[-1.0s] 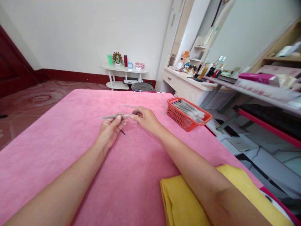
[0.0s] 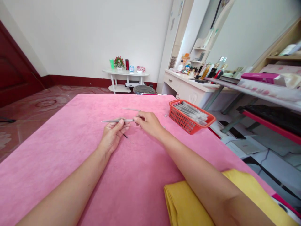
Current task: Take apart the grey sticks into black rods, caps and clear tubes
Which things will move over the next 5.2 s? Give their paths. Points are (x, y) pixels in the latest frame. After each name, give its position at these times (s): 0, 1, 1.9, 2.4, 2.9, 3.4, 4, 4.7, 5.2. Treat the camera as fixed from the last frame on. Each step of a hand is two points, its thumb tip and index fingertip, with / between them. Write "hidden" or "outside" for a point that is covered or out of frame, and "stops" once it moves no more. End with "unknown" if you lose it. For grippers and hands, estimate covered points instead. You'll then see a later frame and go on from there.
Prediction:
grey stick pen: (119, 121) (117, 120) (131, 119) (134, 122) (135, 122) (135, 125) (133, 123) (140, 116) (199, 99)
left hand: (124, 121)/(125, 121) (124, 121)/(125, 120) (131, 124)/(132, 118) (133, 126)/(137, 122) (133, 126)/(137, 124) (132, 127)/(136, 134) (130, 126)/(133, 130) (128, 123)/(131, 120) (122, 121)/(127, 119)
right hand: (134, 119)/(136, 123) (134, 120)/(135, 122) (153, 113)/(152, 112) (148, 115)/(145, 114) (147, 116)/(144, 114) (144, 117)/(140, 118) (142, 119)/(141, 119) (144, 108)/(146, 105) (202, 97)/(203, 94)

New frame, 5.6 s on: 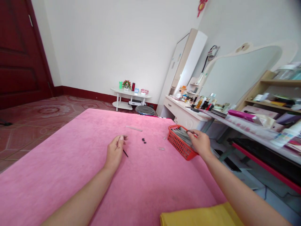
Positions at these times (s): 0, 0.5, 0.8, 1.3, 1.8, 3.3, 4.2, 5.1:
clear pen tube with grey grip: (135, 129) (135, 129) (133, 128) (110, 137) (111, 137) (109, 134) (119, 139) (121, 140)
thin black rod: (126, 153) (126, 153) (126, 153) (126, 153) (123, 150) (127, 144) hidden hidden
small black end cap: (145, 143) (145, 143) (145, 143) (145, 143) (145, 143) (145, 143) (145, 143) (139, 140)
left hand: (124, 137)/(127, 137) (119, 136)/(123, 135) (119, 136)/(123, 135) (115, 134)/(117, 136) (115, 135)/(116, 136) (112, 132)/(114, 133) (124, 138)/(124, 137) (127, 139)/(127, 139)
right hand: (189, 133)/(187, 132) (140, 136)/(139, 132) (136, 132)/(135, 132) (128, 154)/(128, 152) (132, 155)/(131, 156) (134, 150)/(135, 153) (156, 137)/(153, 136) (140, 141)/(138, 140)

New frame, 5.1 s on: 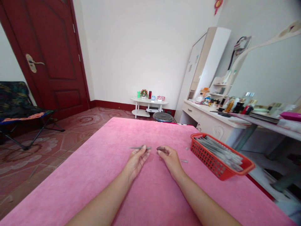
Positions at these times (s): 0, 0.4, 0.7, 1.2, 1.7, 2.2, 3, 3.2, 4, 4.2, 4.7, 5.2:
clear pen tube with grey grip: (140, 148) (141, 148) (141, 148) (142, 149) (142, 149) (144, 150) (143, 149) (143, 149) (143, 149) (144, 150) (149, 147) (151, 147)
left hand: (146, 148)/(146, 147) (148, 149)/(148, 148) (148, 149)/(148, 148) (149, 150)/(148, 148) (149, 150)/(148, 148) (151, 152)/(150, 150) (151, 151)/(149, 149) (151, 151)/(150, 149) (151, 151)/(150, 150) (151, 151)/(150, 150) (149, 149)/(152, 146) (150, 150)/(153, 148)
right hand: (159, 151)/(157, 149) (157, 151)/(158, 150) (157, 152)/(157, 150) (157, 152)/(158, 150) (157, 152)/(158, 151) (158, 150)/(157, 156) (156, 152)/(157, 155) (157, 150)/(157, 158) (156, 152)/(157, 159) (159, 149)/(158, 157) (169, 154)/(163, 146) (186, 159)/(184, 156)

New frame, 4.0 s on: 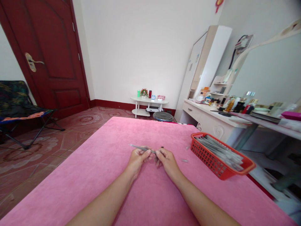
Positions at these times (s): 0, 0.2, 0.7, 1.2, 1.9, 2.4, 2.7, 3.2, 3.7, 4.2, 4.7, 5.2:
clear pen tube with grey grip: (143, 149) (144, 149) (149, 146) (151, 147) (156, 151) (157, 152) (158, 152) (156, 152) stops
clear pen cap: (184, 160) (184, 160) (185, 160) (185, 159) (173, 144) (171, 147) (170, 148) hidden hidden hidden hidden hidden
left hand: (151, 151)/(150, 149) (151, 151)/(150, 149) (149, 148)/(152, 145) (150, 150)/(153, 147) (152, 153)/(157, 153) (152, 154)/(157, 155) (153, 153)/(157, 156) (150, 150)/(153, 157) (152, 153)/(154, 157) (153, 157)/(155, 158) (154, 156)/(155, 160) (152, 152)/(153, 159)
right hand: (156, 151)/(157, 158) (159, 149)/(158, 157) (169, 153)/(163, 145) (186, 159)/(184, 155) (173, 146)/(170, 141) (172, 147)/(169, 146) (171, 147)/(168, 146) (168, 146)/(165, 147) (168, 147)/(165, 149) (167, 150)/(168, 155) (166, 149)/(168, 155) (168, 149)/(166, 152)

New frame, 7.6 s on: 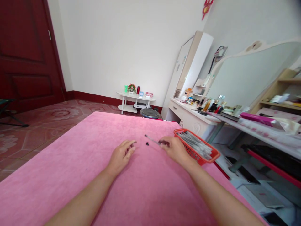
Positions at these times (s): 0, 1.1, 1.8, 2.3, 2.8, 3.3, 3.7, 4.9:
pair of small black caps: (147, 144) (147, 144) (146, 143) (150, 145) (155, 147) (160, 149) (157, 156) outside
left hand: (135, 148)/(138, 142) (135, 148)/(139, 146) (135, 148)/(140, 145) (135, 148)/(139, 147) (135, 148)/(139, 147) (136, 149)/(139, 147) (136, 149)/(139, 148) (133, 152)/(136, 149)
right hand: (163, 146)/(159, 144) (187, 140)/(186, 135) (145, 147)/(144, 143) (169, 141)/(167, 142) (165, 143)/(163, 144) (160, 146)/(159, 147) (155, 151)/(153, 152) outside

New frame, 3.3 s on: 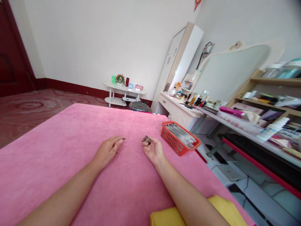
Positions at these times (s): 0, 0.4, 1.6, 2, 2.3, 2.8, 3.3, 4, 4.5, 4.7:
pair of small black caps: (148, 141) (144, 147) (289, 135) hidden hidden hidden hidden hidden hidden hidden
red plastic basket: (180, 139) (180, 139) (180, 139) (180, 139) (180, 139) (180, 139) (180, 139) (139, 125) (109, 120) (107, 123)
bunch of grey sticks: (181, 134) (181, 134) (181, 134) (181, 134) (181, 134) (181, 134) (182, 134) (139, 121) (109, 120) (106, 126)
right hand: (148, 138)/(147, 138) (142, 142)/(141, 144) (286, 128)/(285, 127) unknown

